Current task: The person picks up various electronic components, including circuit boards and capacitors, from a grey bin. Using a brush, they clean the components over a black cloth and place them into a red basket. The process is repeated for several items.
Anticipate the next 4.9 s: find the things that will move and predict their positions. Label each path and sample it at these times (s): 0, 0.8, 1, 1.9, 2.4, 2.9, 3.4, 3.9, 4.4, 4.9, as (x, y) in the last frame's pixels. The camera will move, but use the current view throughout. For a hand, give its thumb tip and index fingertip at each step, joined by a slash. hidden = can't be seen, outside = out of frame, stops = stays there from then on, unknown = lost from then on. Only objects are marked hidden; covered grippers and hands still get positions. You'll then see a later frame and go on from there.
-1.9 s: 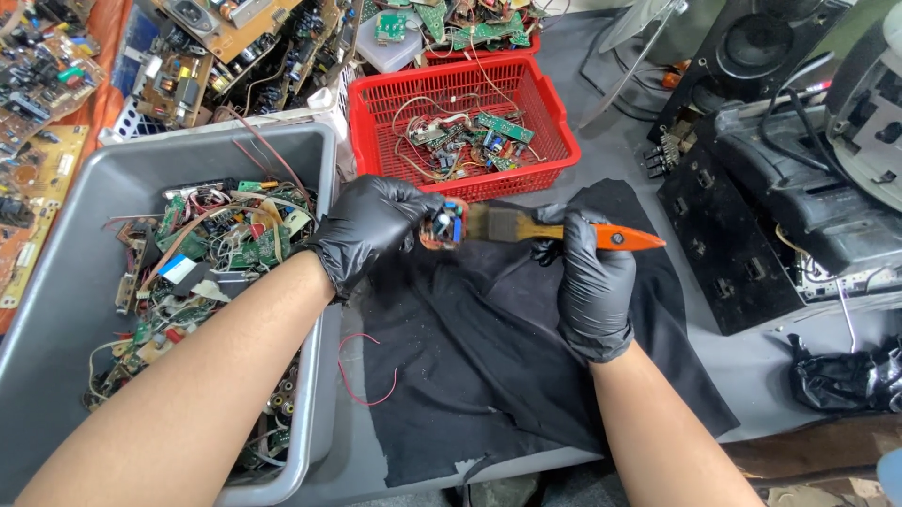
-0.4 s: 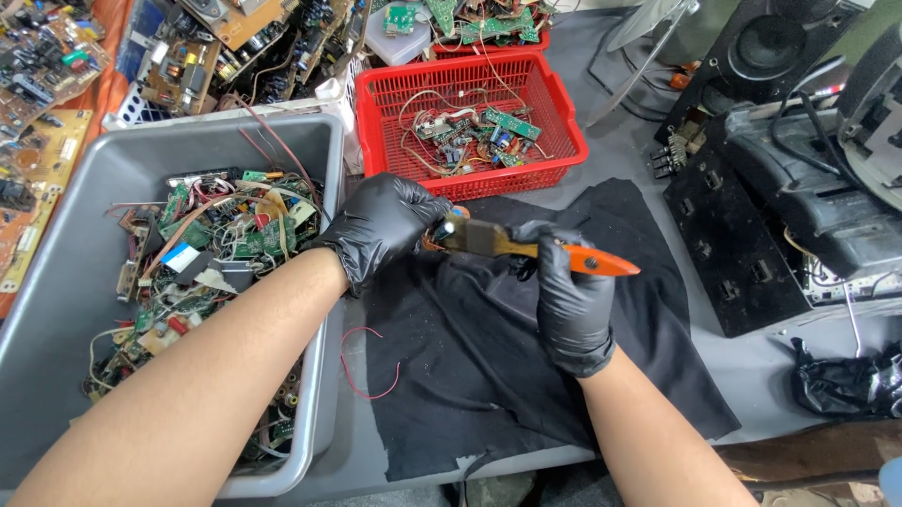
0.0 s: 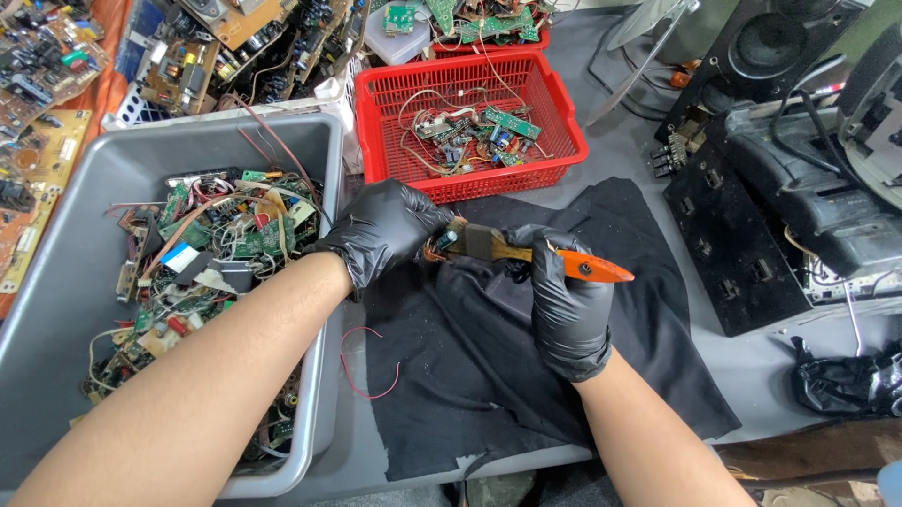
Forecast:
orange-handled paintbrush: (538, 255) (545, 253) (541, 252) (537, 252) (541, 247) (541, 250) (560, 238) (551, 231) (537, 243) (511, 246)
small round circuit board: (444, 238) (450, 234) (441, 230) (453, 216) (448, 201) (446, 209) (449, 218) (459, 218) (452, 207) (451, 209)
left hand: (450, 212)/(438, 232) (452, 210)/(441, 234) (441, 210)/(435, 223) (445, 192)/(436, 209) (432, 176)/(431, 193) (429, 183)/(432, 194) (440, 194)/(439, 207) (438, 198)/(442, 205) (431, 190)/(432, 199) (428, 185)/(430, 204)
right hand: (529, 238)/(523, 235) (538, 230)/(532, 231) (536, 231)/(525, 236) (519, 233)/(523, 236) (534, 234)/(532, 236) (533, 233)/(529, 233) (560, 221)/(553, 218) (551, 220)/(551, 214) (541, 228)/(540, 229) (487, 243)/(498, 224)

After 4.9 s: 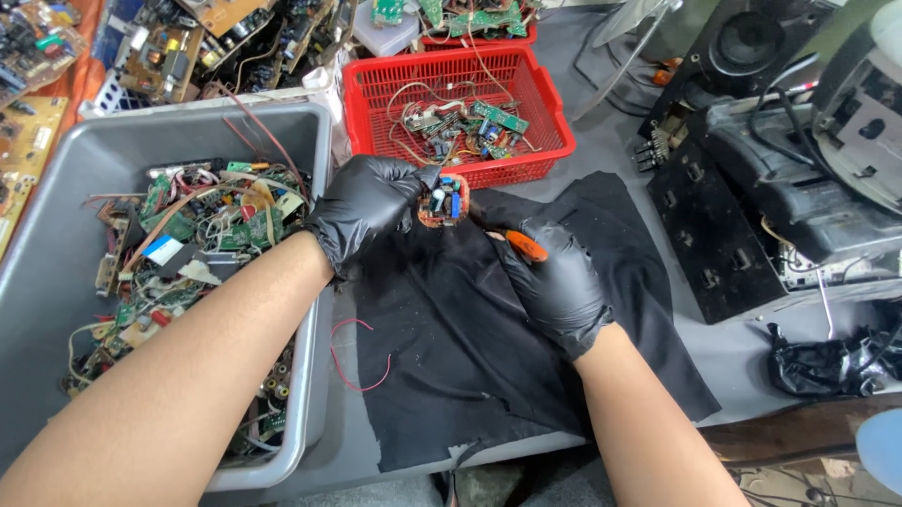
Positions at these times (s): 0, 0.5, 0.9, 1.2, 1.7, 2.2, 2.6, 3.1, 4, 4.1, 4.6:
orange-handled paintbrush: (505, 235) (544, 222) (495, 230) (499, 192) (478, 144) (418, 149) (292, 88) (189, 149) (191, 177) (189, 181) (185, 185)
small round circuit board: (443, 201) (461, 198) (472, 206) (485, 169) (503, 114) stops
left hand: (421, 176)/(424, 195) (443, 172)/(443, 186) (445, 166)/(450, 180) (419, 142)/(427, 128) (405, 125)/(393, 81) (389, 131)/(398, 129) (98, 16)/outside (123, 79)/(140, 103) (71, 182)/(82, 199) (71, 186)/(81, 202) (98, 198)/(99, 211)
right hand: (481, 232)/(492, 214) (533, 201)/(531, 194) (486, 214)/(485, 233) (494, 161)/(497, 201) (465, 106)/(469, 135) (389, 147)/(417, 159) (315, 55)/(279, 52) (162, 119)/(178, 149) (151, 150)/(196, 174) (149, 152)/(194, 176) (134, 158)/(191, 174)

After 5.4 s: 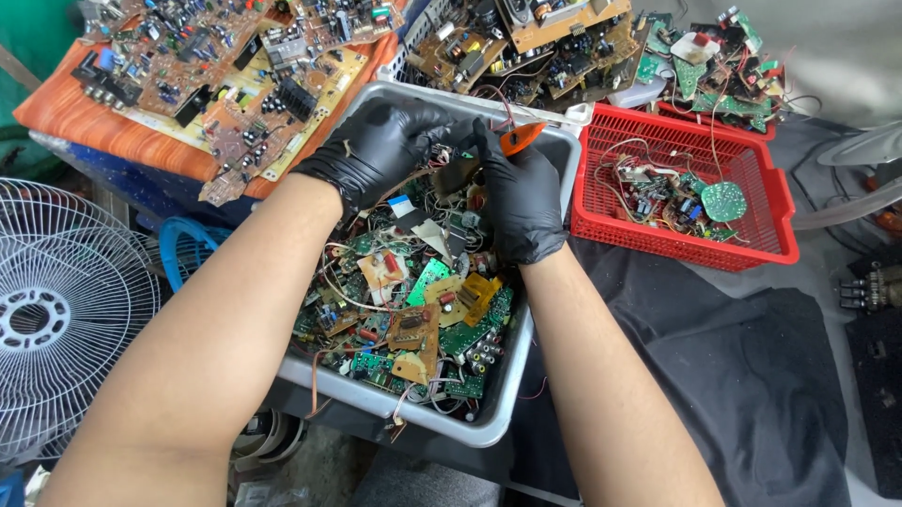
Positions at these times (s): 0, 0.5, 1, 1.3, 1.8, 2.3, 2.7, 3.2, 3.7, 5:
orange-handled paintbrush: (488, 156) (527, 145) (685, 217) (768, 297) (817, 346) (815, 341) (867, 359) (787, 359) (798, 372) (814, 366)
black round disc component: hidden (492, 135) (669, 196) (734, 279) (776, 319) (730, 299) (704, 295) (715, 289) (737, 295) (717, 293)
left hand: (427, 127)/(427, 131) (441, 115)/(458, 106) (528, 126)/(544, 110) (664, 230)/(694, 213) (743, 312)/(734, 310) (708, 281)/(706, 293) (690, 277)/(676, 285) (701, 279)/(692, 286) (718, 276)/(719, 281) (699, 281)/(706, 293)
right hand: (482, 124)/(470, 154) (531, 120)/(525, 142) (713, 188)/(695, 227) (782, 269)/(770, 289) (842, 307)/(826, 329) (841, 307)/(820, 330) (886, 343)/(871, 342) (798, 347)/(795, 353) (817, 352)/(809, 353) (833, 355)/(818, 347)

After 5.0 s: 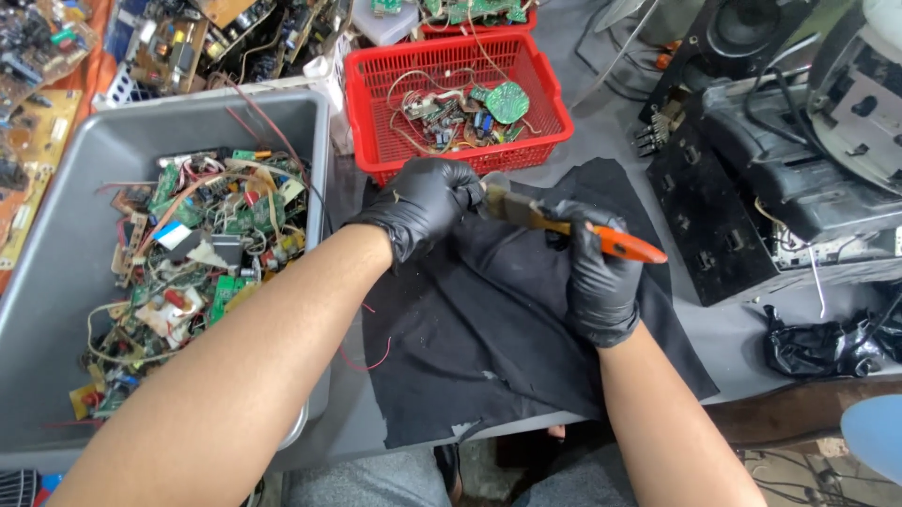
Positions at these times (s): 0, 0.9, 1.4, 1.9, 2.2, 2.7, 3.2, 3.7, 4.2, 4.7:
orange-handled paintbrush: (569, 228) (549, 236) (536, 243) (535, 242) (541, 248) (542, 248) (542, 251) (538, 248) (608, 218) (569, 220)
black round disc component: (492, 194) (538, 202) (514, 218) (515, 220) (523, 217) (524, 218) (519, 223) (514, 223) (486, 191) (495, 187)
left hand: (472, 189)/(484, 198) (507, 201)/(517, 205) (501, 184)/(508, 178) (517, 183)/(524, 188) (515, 186)/(524, 197) (513, 189)/(515, 208) (509, 199)/(492, 221) (510, 199)/(503, 215) (471, 183)/(473, 196) (476, 176)/(475, 191)
right hand: (578, 212)/(567, 210) (548, 212)/(548, 229) (532, 226)/(534, 229) (530, 225)/(531, 226) (541, 225)/(540, 228) (537, 223)/(539, 235) (536, 222)/(538, 235) (531, 221)/(532, 236) (618, 175)/(609, 178) (561, 208)/(561, 199)

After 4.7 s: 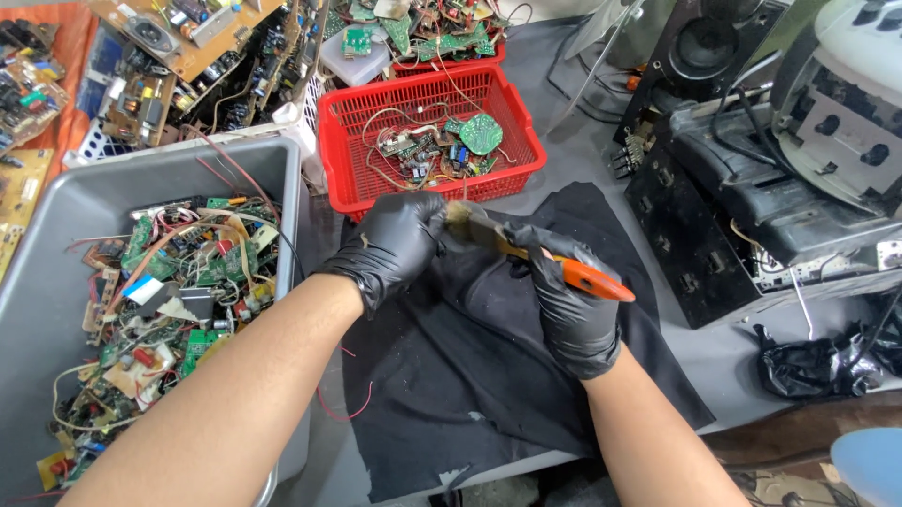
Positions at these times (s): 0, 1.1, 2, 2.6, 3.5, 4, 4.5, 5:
orange-handled paintbrush: (536, 255) (579, 231) (587, 221) (592, 207) (526, 247) (563, 231) (545, 241) (567, 235)
black round disc component: (464, 223) (460, 220) (465, 204) (466, 205) (460, 217) (450, 227) (456, 226) (498, 255)
left hand: (444, 212)/(444, 227) (442, 211)/(443, 226) (473, 196)/(479, 209) (460, 196)/(481, 198) (436, 209)/(431, 232) (432, 218)/(431, 238) (430, 215)/(429, 233) (480, 245)/(490, 232)
right hand: (527, 244)/(527, 234) (579, 210)/(569, 207) (600, 203)/(583, 203) (599, 185)/(578, 196) (506, 240)/(510, 233) (549, 211)/(553, 213) (509, 242)/(522, 223) (557, 220)/(553, 217)

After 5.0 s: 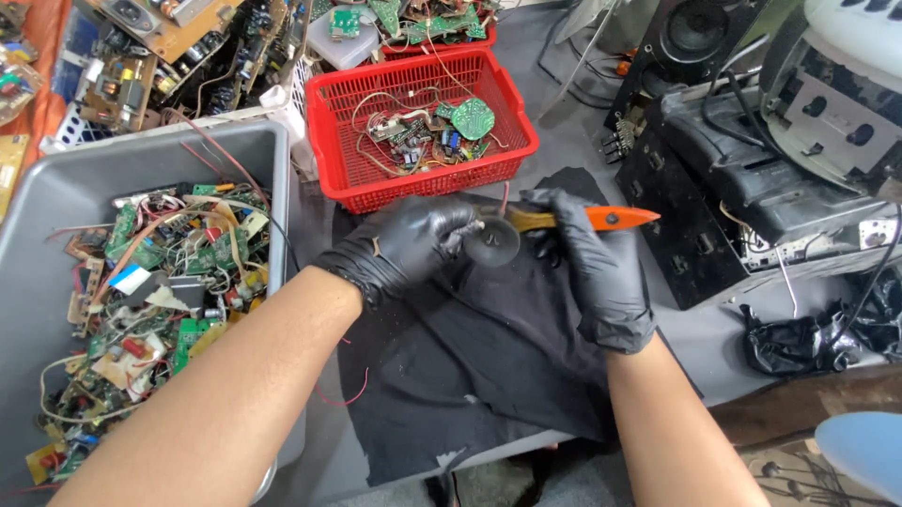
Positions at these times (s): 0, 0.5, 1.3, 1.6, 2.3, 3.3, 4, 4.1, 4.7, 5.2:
orange-handled paintbrush: (561, 220) (530, 227) (528, 229) (510, 236) (539, 219) (550, 221) (539, 226) (567, 210) (553, 231) (571, 220)
black round disc component: (492, 241) (496, 233) (490, 230) (483, 208) (512, 207) (522, 198) (483, 197) (467, 194) stops
left hand: (474, 230)/(484, 218) (480, 224)/(494, 211) (500, 203)/(509, 192) (461, 173)/(474, 166) (478, 199)/(480, 191) (461, 187)/(471, 174) (446, 203)/(449, 206) (430, 199)/(433, 214) (434, 203)/(431, 224) (428, 190)/(424, 211)
right hand: (551, 204)/(547, 202) (501, 225)/(508, 212) (500, 219)/(507, 209) (504, 211)/(502, 243) (531, 179)/(539, 204) (543, 202)/(545, 208) (529, 200)/(530, 213) (552, 191)/(547, 199) (529, 213)/(534, 204) (552, 211)/(553, 208)

